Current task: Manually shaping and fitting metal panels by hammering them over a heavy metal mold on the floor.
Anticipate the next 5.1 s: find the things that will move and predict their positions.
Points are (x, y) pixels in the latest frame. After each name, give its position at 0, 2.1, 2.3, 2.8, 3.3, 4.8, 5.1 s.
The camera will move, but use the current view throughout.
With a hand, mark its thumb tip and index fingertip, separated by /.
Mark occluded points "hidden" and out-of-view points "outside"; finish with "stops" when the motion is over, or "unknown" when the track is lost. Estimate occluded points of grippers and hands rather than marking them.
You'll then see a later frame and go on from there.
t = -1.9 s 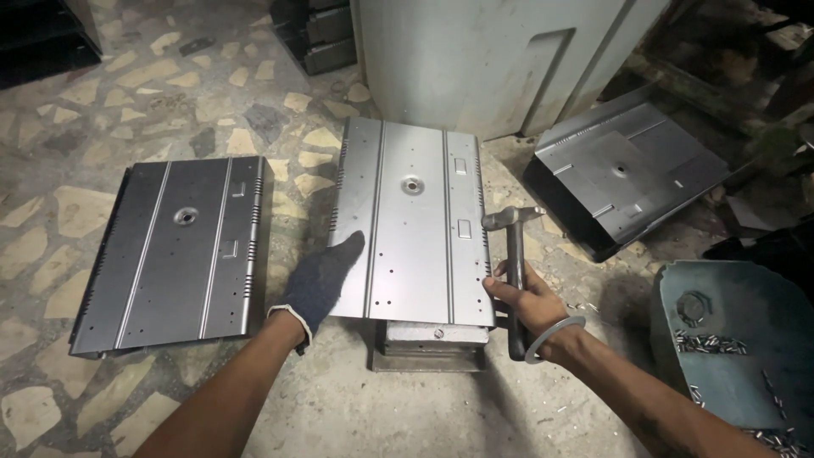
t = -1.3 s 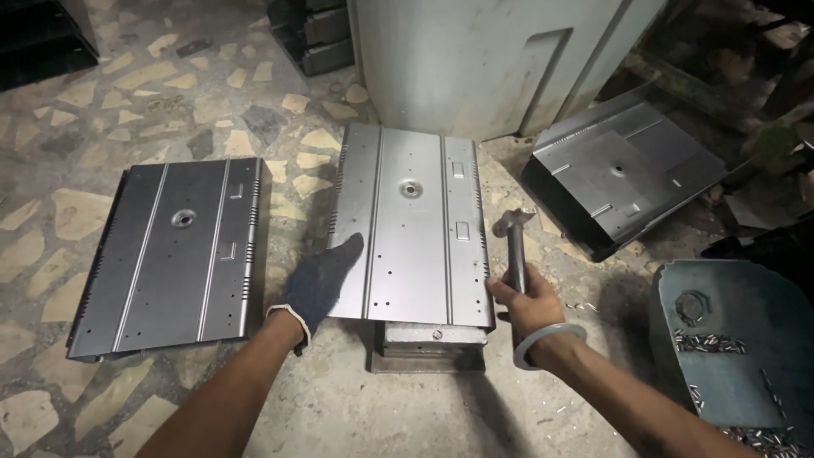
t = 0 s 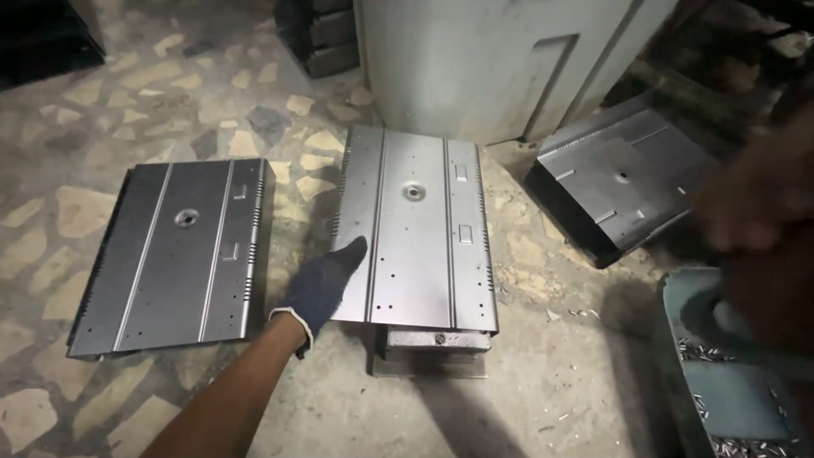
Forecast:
silver metal panel: (413, 226) (455, 153) (452, 152) (452, 155) (454, 157) (453, 156) (473, 192)
left hand: (358, 250)/(359, 255) (369, 143)/(370, 145) (365, 146)/(372, 142) (364, 146)/(371, 142) (364, 148)/(373, 143) (368, 152)/(373, 143) (382, 186)/(378, 163)
right hand: (784, 179)/(764, 222) (739, 331)/(733, 332) (585, 294)/(577, 289) (437, 265)/(440, 264) (405, 266)/(401, 257) (404, 316)/(393, 293) (535, 221)/(498, 241)

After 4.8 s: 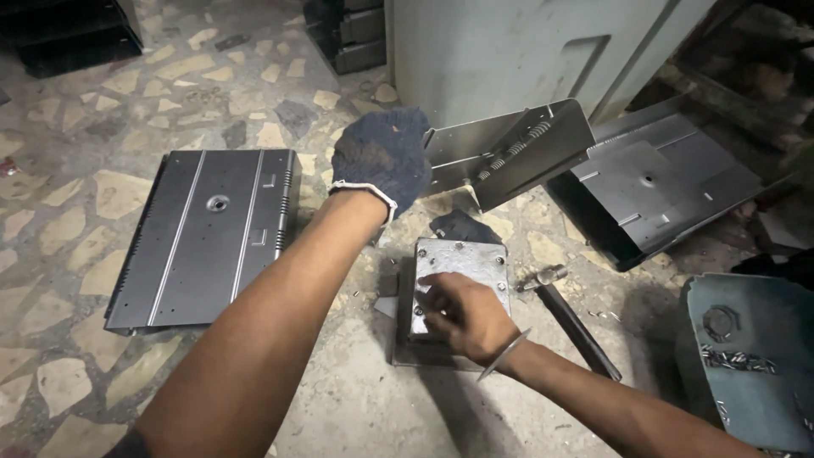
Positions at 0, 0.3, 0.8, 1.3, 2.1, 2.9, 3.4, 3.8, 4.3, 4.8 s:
silver metal panel: (500, 155) (522, 193) (485, 230) (472, 211) (457, 221) (456, 224) (458, 226) stops
left hand: (414, 146)/(419, 138) (430, 182)/(426, 158) (384, 239)/(415, 264) (394, 225)/(411, 237) (409, 247)/(404, 255) (410, 250)/(403, 260) (411, 248)/(401, 260) (410, 249)/(399, 259) (412, 248)/(403, 257) (407, 247)/(393, 257)
right hand: (435, 314)/(425, 289) (572, 226)/(531, 243) (575, 184)/(546, 225) (567, 225)/(556, 242) (514, 261)/(536, 271) (511, 265)/(540, 276) (514, 266)/(540, 279) (515, 264)/(540, 278) (519, 265)/(547, 279) (579, 358)/(592, 347)

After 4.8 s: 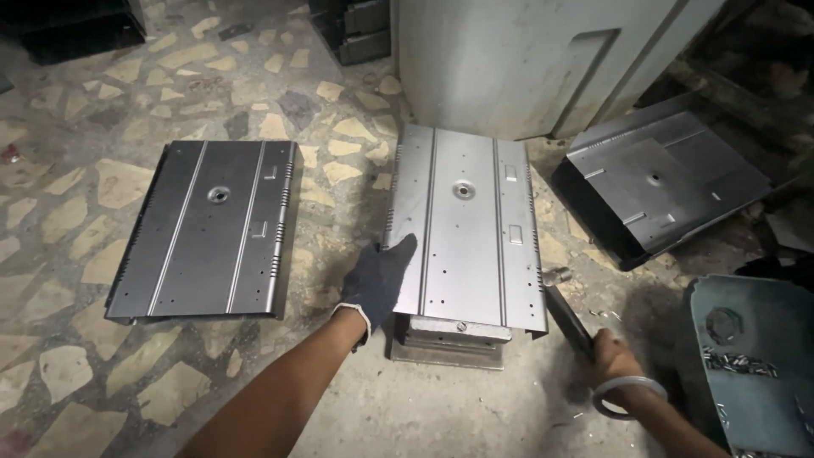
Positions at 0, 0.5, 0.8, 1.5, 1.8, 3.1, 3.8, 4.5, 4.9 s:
hammer with dark handle: (572, 323) (574, 260) (489, 263) (480, 270) (509, 235) (524, 219) (482, 324) (496, 309) (476, 332)
left hand: (414, 240)/(399, 250) (412, 240)/(387, 250) (410, 239)/(385, 251) (407, 238)/(388, 251) (406, 236)/(378, 243) (398, 235)/(379, 244) stops
right hand: (582, 355)/(596, 344) (547, 291)/(555, 304) (483, 307)/(504, 316) (482, 305)/(501, 311) (494, 282)/(516, 278) (501, 264)/(534, 273) (483, 358)/(495, 361) (494, 353)/(518, 350) (488, 356)/(498, 343)

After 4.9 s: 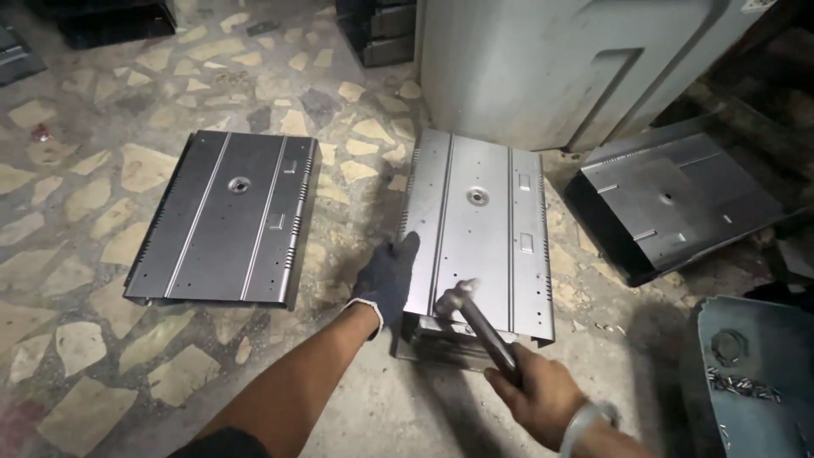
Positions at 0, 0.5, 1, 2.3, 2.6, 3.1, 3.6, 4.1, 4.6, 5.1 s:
silver metal panel: (477, 230) (477, 227) (477, 227) (477, 223) (474, 224) (477, 232) (478, 233) (480, 235) (487, 231) (499, 205)
hammer with dark handle: (488, 335) (491, 322) (505, 310) (510, 255) (496, 261) (604, 248) (619, 336) stops
left hand: (416, 236)/(398, 247) (418, 233)/(400, 247) (417, 233)/(397, 245) (419, 234)/(401, 239) (416, 235)/(393, 243) (419, 239)/(415, 253) (426, 242)/(432, 267) (424, 243)/(439, 259) (419, 241)/(435, 257) (416, 201)/(416, 218)
right hand: (499, 358)/(509, 347) (497, 368)/(506, 353) (505, 363)/(517, 349) (504, 289)/(512, 259) (485, 290)/(501, 262) (576, 279)/(599, 264) (643, 352)/(648, 329) outside outside/(725, 452) (726, 357)/(729, 354)

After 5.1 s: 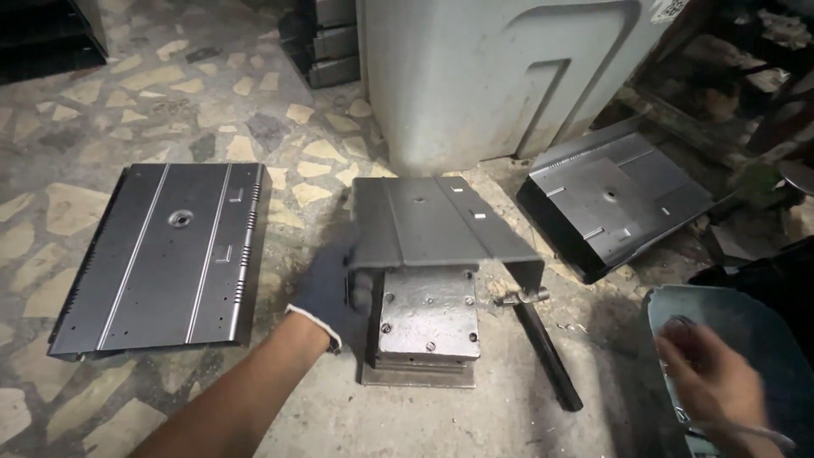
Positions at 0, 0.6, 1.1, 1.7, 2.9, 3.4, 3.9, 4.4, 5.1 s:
silver metal panel: (436, 224) (434, 200) (428, 243) (429, 247) (425, 251) stops
hammer with dark handle: (543, 345) (543, 345) (543, 345) (543, 345) (543, 345) (533, 343) (488, 271) (565, 176) (500, 208)
left hand: (356, 228)/(357, 244) (345, 185)/(353, 193) (366, 260)/(364, 283) (371, 256)/(381, 274) (377, 283)/(374, 297) (375, 279)/(363, 290) (374, 277)/(358, 293) (371, 277)/(345, 284) (372, 274)/(345, 285)
right hand: (661, 345)/(665, 342) (416, 301)/(417, 288) (508, 331)/(501, 323) (531, 267)/(505, 296) (490, 289)/(500, 310) (541, 370)/(554, 358) (497, 303)/(508, 315) (577, 248)/(580, 284) (500, 255)/(506, 270)

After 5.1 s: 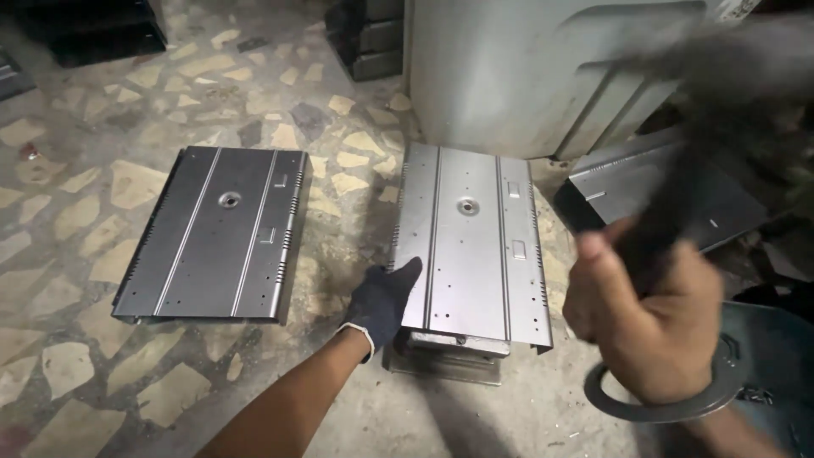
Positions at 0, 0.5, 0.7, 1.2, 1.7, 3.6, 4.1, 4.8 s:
silver metal panel: (469, 239) (471, 246) (473, 249) (485, 242) (240, 165) (219, 230) (229, 228) (229, 228)
hammer with dark handle: (680, 184) (585, 296) (607, 317) (583, 349) (575, 339) (594, 360) stops
left hand: (419, 262)/(389, 270) (421, 260)/(414, 280) (380, 286)/(383, 265) (502, 307)/(484, 284) (203, 200)/(184, 210) (278, 284)/(271, 282) (394, 258)/(358, 223) (462, 286)/(426, 251)
right hand: (569, 251)/(572, 266) (562, 340)/(574, 351) (597, 339)/(618, 349) (578, 371)/(589, 356) (562, 377)/(567, 354) unknown

